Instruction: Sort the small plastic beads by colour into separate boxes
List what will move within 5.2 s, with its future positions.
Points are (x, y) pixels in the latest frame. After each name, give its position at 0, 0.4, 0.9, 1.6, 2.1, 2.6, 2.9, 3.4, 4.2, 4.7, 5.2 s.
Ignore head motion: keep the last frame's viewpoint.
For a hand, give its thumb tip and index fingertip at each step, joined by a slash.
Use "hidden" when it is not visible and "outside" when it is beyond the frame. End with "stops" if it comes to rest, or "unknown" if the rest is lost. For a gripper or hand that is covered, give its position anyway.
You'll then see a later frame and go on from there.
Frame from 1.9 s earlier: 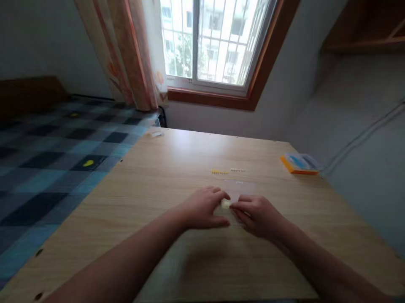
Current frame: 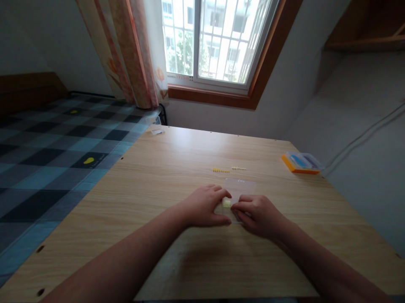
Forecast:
pale yellow bead: (237, 168) (237, 168) (237, 168) (237, 168) (237, 168) (237, 168) (237, 168) (239, 170) (264, 166) (236, 212) (235, 210)
left hand: (229, 224)/(231, 201) (229, 224)/(232, 200) (228, 223)/(228, 213) (229, 222)/(227, 213) (226, 221)/(231, 195) (226, 224)/(230, 201) stops
right hand: (237, 212)/(233, 215) (236, 212)/(237, 217) (237, 210)/(233, 213) (237, 209)/(235, 214) (239, 209)/(239, 215) (256, 177)/(251, 172) (244, 169)/(239, 163) (240, 173)/(238, 174) (266, 168)/(263, 168) (240, 213)/(239, 220) (246, 213)/(236, 215)

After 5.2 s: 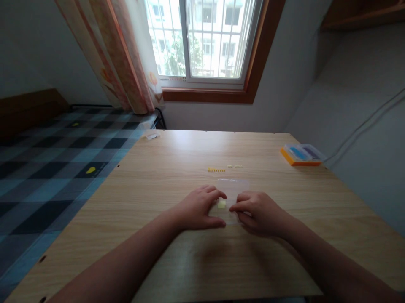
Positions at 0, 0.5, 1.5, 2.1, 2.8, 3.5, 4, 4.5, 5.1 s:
pale yellow bead: (231, 167) (231, 167) (231, 167) (231, 167) (231, 168) (254, 170) (232, 208) (227, 203) (229, 205)
right hand: (241, 213)/(231, 216) (236, 211)/(226, 211) (236, 208)/(228, 209) (245, 176)/(238, 168) (237, 172)/(232, 169) (256, 172)/(253, 172) (237, 209)/(233, 214) (234, 206)/(230, 210) (234, 207)/(236, 214)

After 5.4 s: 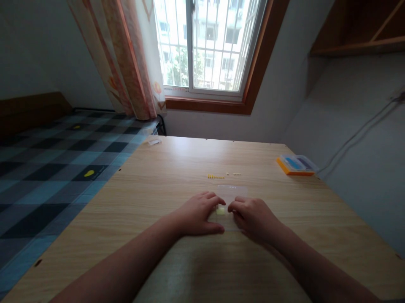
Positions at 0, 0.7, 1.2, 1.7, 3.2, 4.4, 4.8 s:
pale yellow bead: (227, 174) (227, 174) (227, 174) (227, 174) (243, 175) (229, 214) (227, 210)
right hand: (237, 212)/(231, 216) (231, 211)/(232, 217) (233, 213)/(232, 220) (233, 214)/(233, 221) (245, 175)/(244, 178) (235, 218)/(230, 223) (233, 215)/(229, 218)

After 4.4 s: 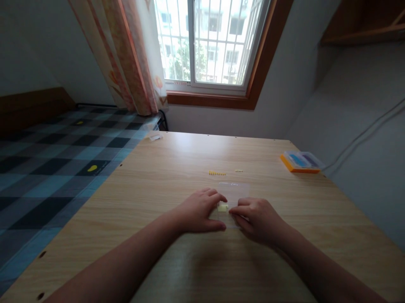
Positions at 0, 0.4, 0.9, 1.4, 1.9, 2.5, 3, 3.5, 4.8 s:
pale yellow bead: (237, 171) (237, 171) (237, 171) (237, 171) (237, 171) (237, 171) (237, 170) (237, 169) (230, 214)
right hand: (236, 216)/(231, 220) (234, 213)/(229, 215) (234, 215)/(228, 216) (235, 213)/(232, 218) (234, 212)/(233, 217) (257, 177)/(252, 172) (239, 170)/(237, 168) (238, 168)/(236, 170) (242, 217)/(231, 219)

